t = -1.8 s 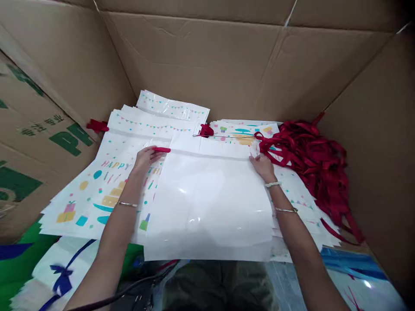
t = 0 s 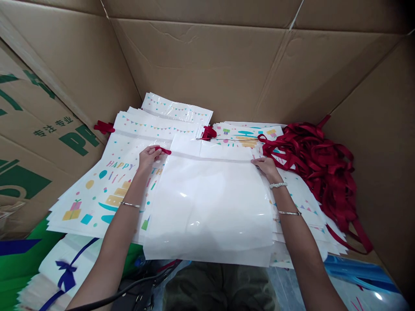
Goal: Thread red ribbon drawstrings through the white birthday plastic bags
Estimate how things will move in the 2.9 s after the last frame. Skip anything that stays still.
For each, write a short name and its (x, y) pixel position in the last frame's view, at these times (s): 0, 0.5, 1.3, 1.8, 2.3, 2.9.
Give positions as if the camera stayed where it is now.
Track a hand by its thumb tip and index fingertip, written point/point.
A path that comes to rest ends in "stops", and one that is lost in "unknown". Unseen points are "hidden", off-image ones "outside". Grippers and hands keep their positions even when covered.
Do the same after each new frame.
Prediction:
left hand: (163, 150)/(159, 147) (162, 150)/(159, 146) (159, 150)/(155, 148) (157, 152)/(155, 148) (151, 150)/(154, 150) (159, 153)/(161, 152)

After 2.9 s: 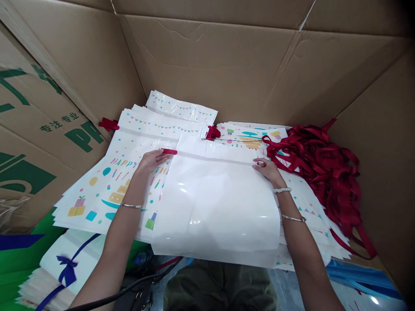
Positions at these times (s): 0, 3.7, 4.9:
red ribbon drawstring: (170, 151) (181, 148) (181, 148)
red ribbon drawstring: hidden (252, 57) (162, 155)
left hand: (163, 151)/(165, 151) (173, 140)/(172, 135) (218, 135)/(216, 146)
right hand: (253, 166)/(253, 162) outside (212, 142)/(211, 139)

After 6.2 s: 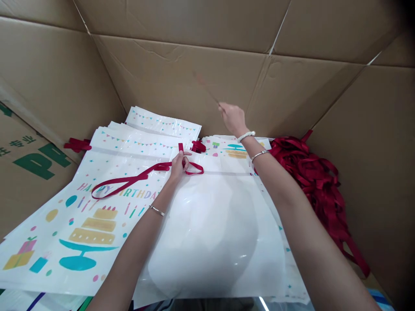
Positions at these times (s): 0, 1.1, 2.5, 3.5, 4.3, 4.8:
thin metal threading rod: (214, 97) (223, 201) (229, 195) (227, 200) (223, 204) (221, 206)
left hand: (183, 149)/(191, 155) (190, 152)/(191, 159) stops
right hand: (221, 108)/(219, 112) (202, 175)/(203, 176) (207, 176)/(206, 178) (204, 182)/(204, 183) stops

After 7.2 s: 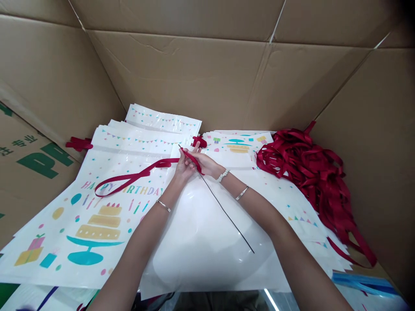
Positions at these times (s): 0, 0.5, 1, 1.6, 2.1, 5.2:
white plastic bag: (207, 222) (207, 222) (207, 222) (207, 222) (207, 222) (185, 200)
red ribbon drawstring: (141, 174) (141, 174) (143, 173) (144, 173) (143, 172) (256, 183)
thin metal threading rod: (217, 200) (214, 207) (215, 205) (221, 200) (217, 198) (340, 197)
left hand: (182, 144)/(194, 147) (185, 146)/(191, 149) (186, 144)/(190, 160) (196, 137)/(195, 140) (199, 134)/(195, 140) (231, 185)/(235, 178)

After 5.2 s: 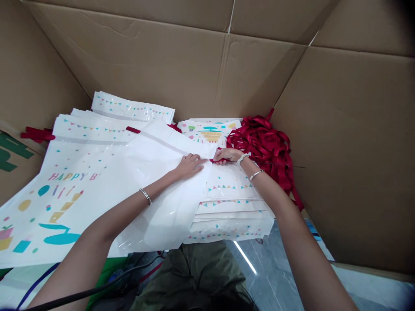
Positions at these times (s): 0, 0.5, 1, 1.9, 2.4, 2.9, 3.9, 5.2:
red ribbon drawstring: (218, 161) (217, 161) (223, 161) (238, 166) (242, 166) (240, 166) (253, 168) (246, 168)
right hand: (207, 157)/(215, 159) (208, 152)/(208, 153) (211, 158)/(218, 160) (218, 165)/(222, 166) (227, 168)/(230, 166) (221, 160)/(227, 164) (281, 170)/(292, 172) (263, 173)/(271, 175)

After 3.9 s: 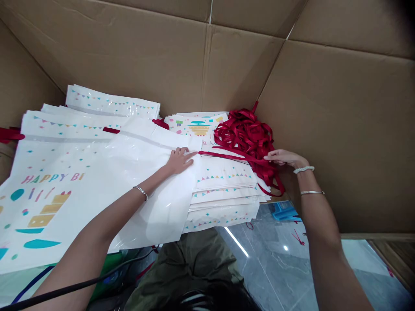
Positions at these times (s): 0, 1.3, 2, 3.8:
white plastic bag: (143, 176) (143, 176) (143, 176) (159, 191)
red ribbon drawstring: (240, 159) (234, 159) (235, 159) (218, 151)
left hand: (192, 160)/(196, 152) (191, 159)/(196, 152) (191, 159)/(196, 152) (202, 162)/(205, 152)
right hand: (264, 159)/(274, 160) (249, 163)/(256, 164) (253, 166)/(254, 169) (222, 154)/(227, 155)

